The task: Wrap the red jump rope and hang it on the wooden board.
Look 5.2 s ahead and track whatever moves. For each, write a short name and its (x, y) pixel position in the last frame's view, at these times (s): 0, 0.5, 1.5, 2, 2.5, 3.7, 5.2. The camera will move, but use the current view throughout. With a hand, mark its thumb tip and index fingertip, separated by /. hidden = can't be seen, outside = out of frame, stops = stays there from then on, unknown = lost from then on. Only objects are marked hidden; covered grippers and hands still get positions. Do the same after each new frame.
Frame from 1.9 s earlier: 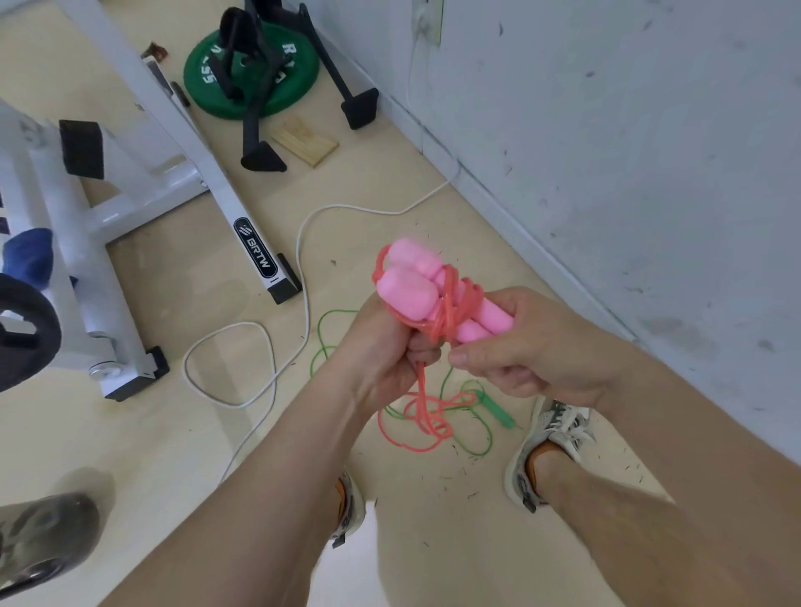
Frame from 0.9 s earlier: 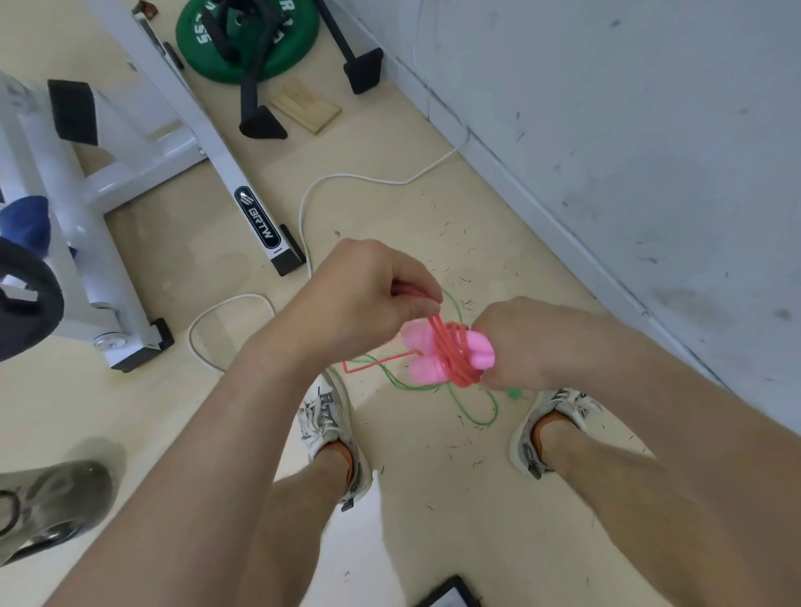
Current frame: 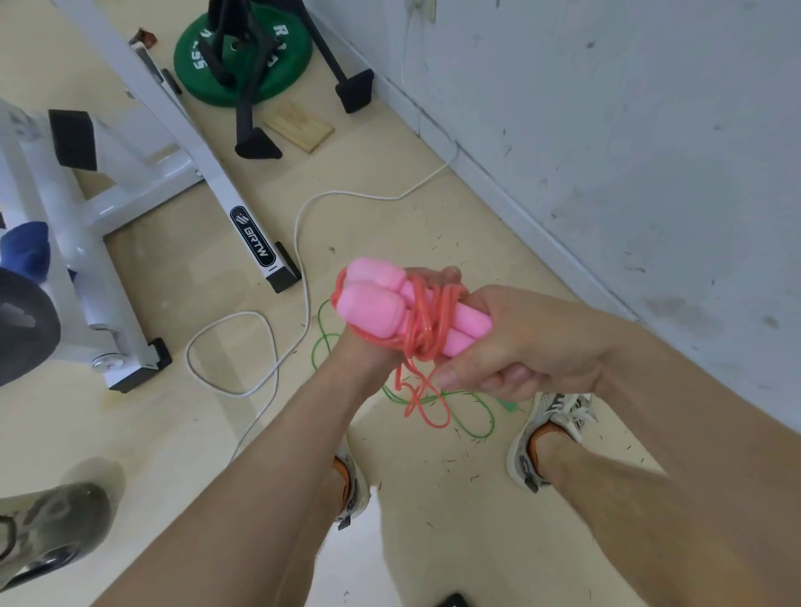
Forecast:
red jump rope with pink handles: (419, 313) (448, 256) (422, 379) (414, 344) (459, 286) (438, 306) (444, 352)
left hand: (416, 327)/(417, 330) (448, 283)/(442, 308) (452, 346)/(449, 343) (464, 314)/(451, 344) (502, 338)/(479, 369) (430, 326)/(444, 345) (436, 303)/(454, 315)
right hand: (440, 399)/(477, 376) (446, 320)/(473, 319) (405, 405)/(466, 385) (450, 223)/(452, 295) (513, 218)/(519, 262) (513, 205)/(494, 271) (494, 199)/(479, 273)

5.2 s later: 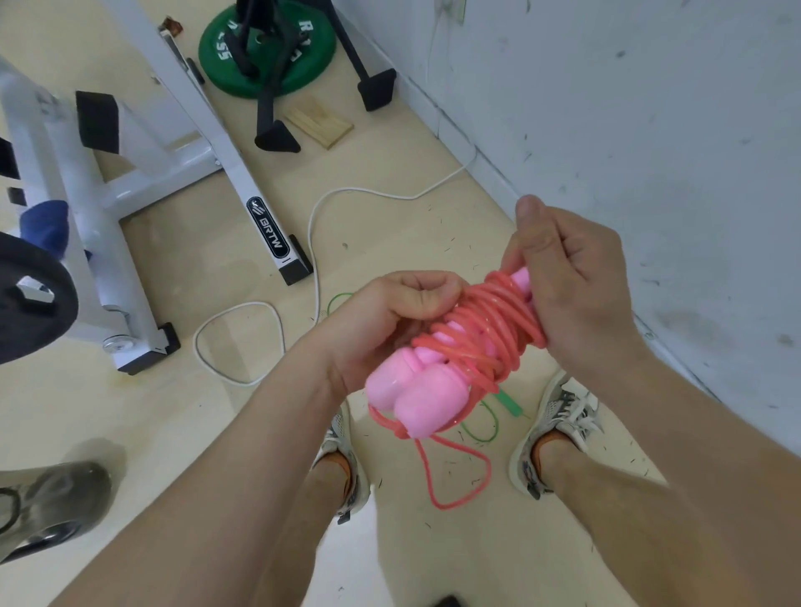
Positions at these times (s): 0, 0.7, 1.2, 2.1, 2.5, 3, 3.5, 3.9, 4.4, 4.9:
red jump rope with pink handles: (467, 348) (509, 314) (487, 330) (507, 330) (509, 302) (510, 296) (485, 319) (501, 286) (487, 316) (487, 318)
left hand: (462, 299)/(477, 313) (517, 322)/(490, 330) (458, 290)/(474, 308) (507, 341)/(485, 352) (505, 350)/(486, 341) (434, 286)/(429, 283) (447, 262)/(426, 257) (413, 256)/(428, 251) (427, 313)/(433, 335) (420, 278)/(437, 299)
right hand: (529, 199)/(508, 271) (515, 235)/(549, 268) (508, 217)/(539, 268) (467, 286)/(445, 296) (470, 331)/(464, 301) (468, 325)/(480, 304) (447, 359)/(441, 316) (462, 295)/(467, 283) (457, 363)/(434, 289) (466, 356)/(431, 296)

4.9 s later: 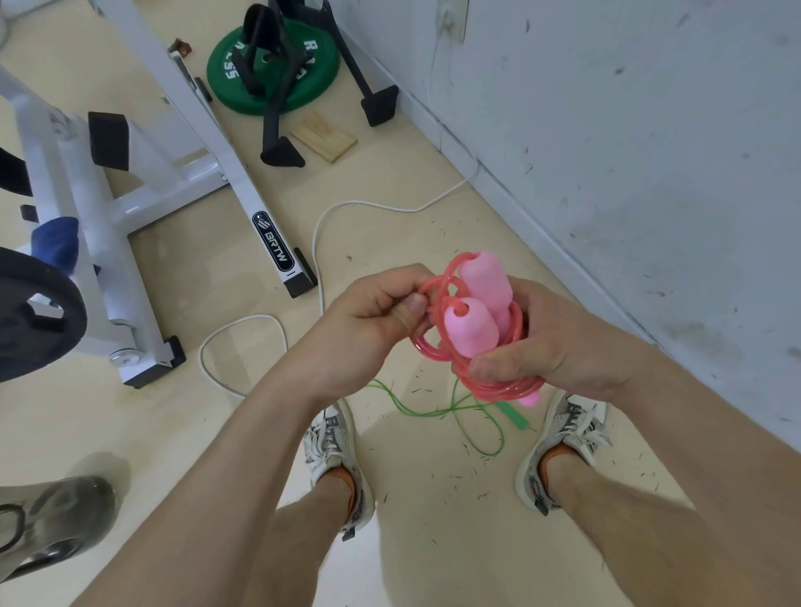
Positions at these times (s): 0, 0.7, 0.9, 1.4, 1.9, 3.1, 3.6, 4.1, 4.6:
red jump rope with pink handles: (491, 335) (510, 343) (506, 344) (483, 339) (489, 341) hidden hidden hidden hidden
left hand: (424, 296)/(441, 317) (465, 320)/(476, 313) (473, 324)/(466, 301) (463, 312)/(441, 320) (484, 346)/(450, 358) unknown
right hand: (470, 375)/(435, 313) (479, 407)/(444, 341) (474, 401)/(448, 336) (451, 374)/(470, 345) (462, 367)/(481, 371) outside unknown

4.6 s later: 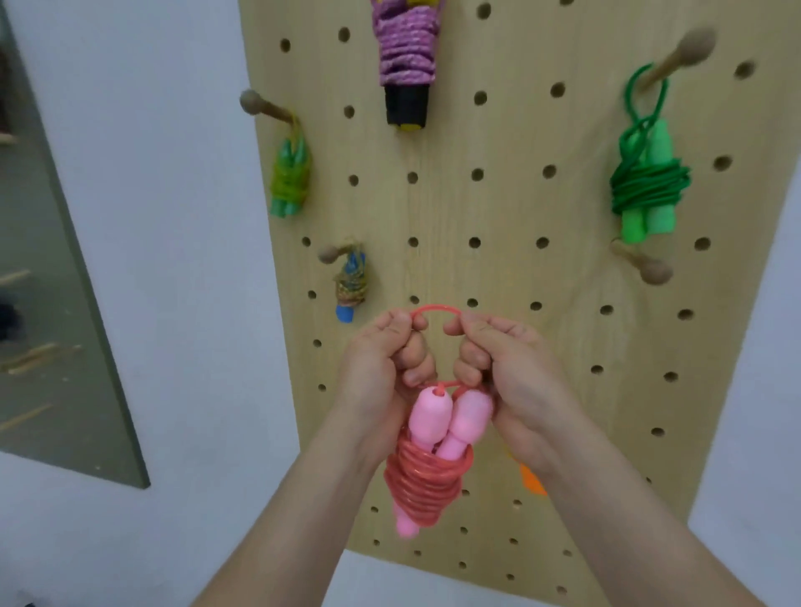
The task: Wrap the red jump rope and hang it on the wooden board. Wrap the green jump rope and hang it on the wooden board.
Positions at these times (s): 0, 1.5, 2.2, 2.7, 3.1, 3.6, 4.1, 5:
red jump rope with pink handles: (432, 466) (555, 1) (567, 47) (579, 43) outside hidden hidden hidden
left hand: (409, 318)/(420, 331) outside outside outside (587, 6)/(570, 79) (411, 519)/(434, 529) outside outside
right hand: (461, 317)/(450, 334) outside outside outside (610, 39)/(573, 71) (441, 547)/(454, 556) outside outside

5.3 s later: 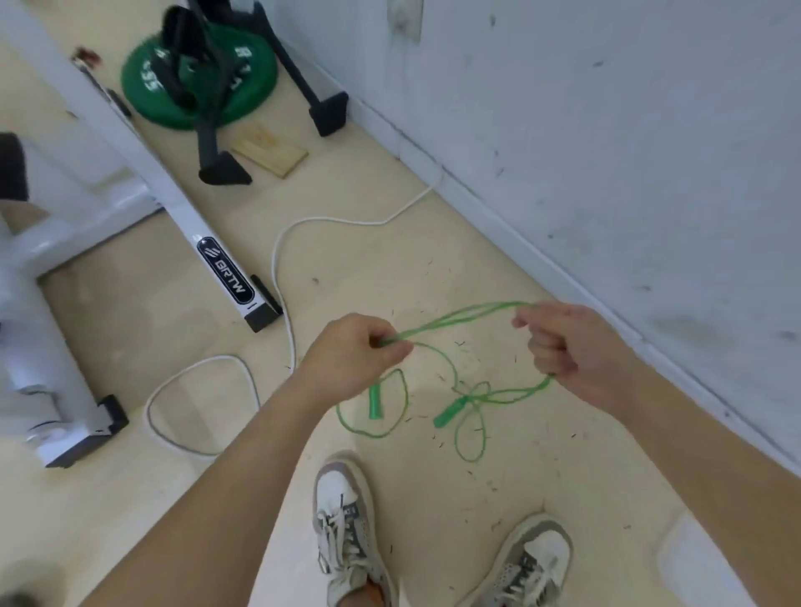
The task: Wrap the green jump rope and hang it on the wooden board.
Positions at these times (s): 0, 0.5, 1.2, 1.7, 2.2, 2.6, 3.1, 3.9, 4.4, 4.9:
green jump rope with slim green handles: (444, 350) hidden (665, 494) (582, 485) (590, 504) (485, 447) outside outside (671, 593) (602, 453)
left hand: (410, 342)/(396, 362) (602, 413)/(588, 493) (600, 437)/(603, 493) (505, 524)/(508, 560) (492, 358)/(525, 379) (354, 372)/(378, 377) outside (381, 334)/(406, 358) (546, 395)/(598, 421) (503, 308)/(539, 340)
right hand: (518, 309)/(520, 324) (657, 425)/(643, 296) (624, 275)/(627, 325) (732, 268)/(702, 282) (535, 544)/(475, 486) (611, 389)/(611, 411) outside/(712, 301) outside (592, 503)/(598, 380) (526, 414)/(506, 400)

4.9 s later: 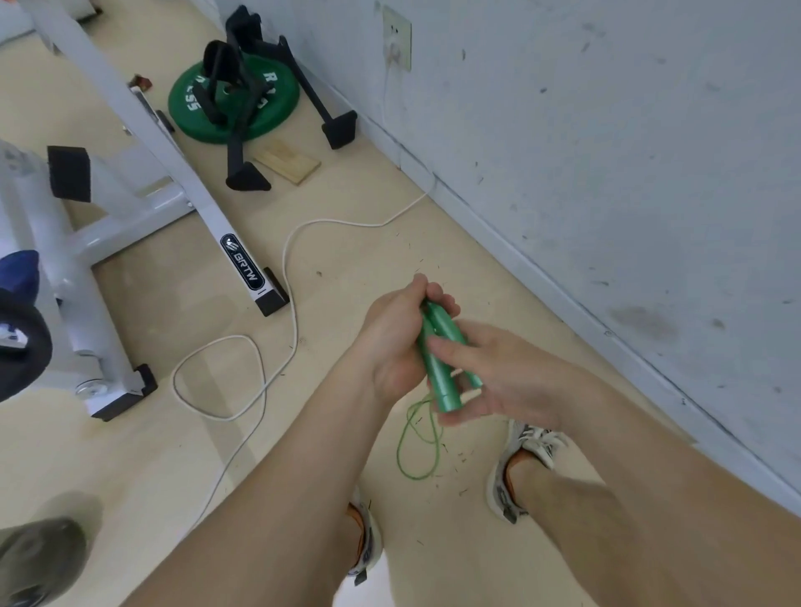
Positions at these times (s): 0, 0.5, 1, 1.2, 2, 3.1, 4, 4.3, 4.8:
green jump rope with slim green handles: (444, 357) (452, 325) (465, 313) (468, 308) (479, 330) (455, 345) (487, 365) (470, 380) (466, 381)
left hand: (422, 277)/(438, 297) (421, 264)/(441, 287) (397, 237)/(400, 297) (431, 233)/(446, 269) (446, 351)/(469, 352) (469, 345)/(462, 343) (478, 362)/(476, 357) (479, 368)/(484, 355) (492, 346)/(466, 366)
right hand: (420, 346)/(418, 342) (430, 335)/(448, 349) (461, 313)/(454, 340) (474, 304)/(456, 336) (461, 370)/(482, 355) (466, 377)/(463, 385) (475, 386)/(506, 390) (465, 397)/(491, 405) (447, 384)/(486, 414)

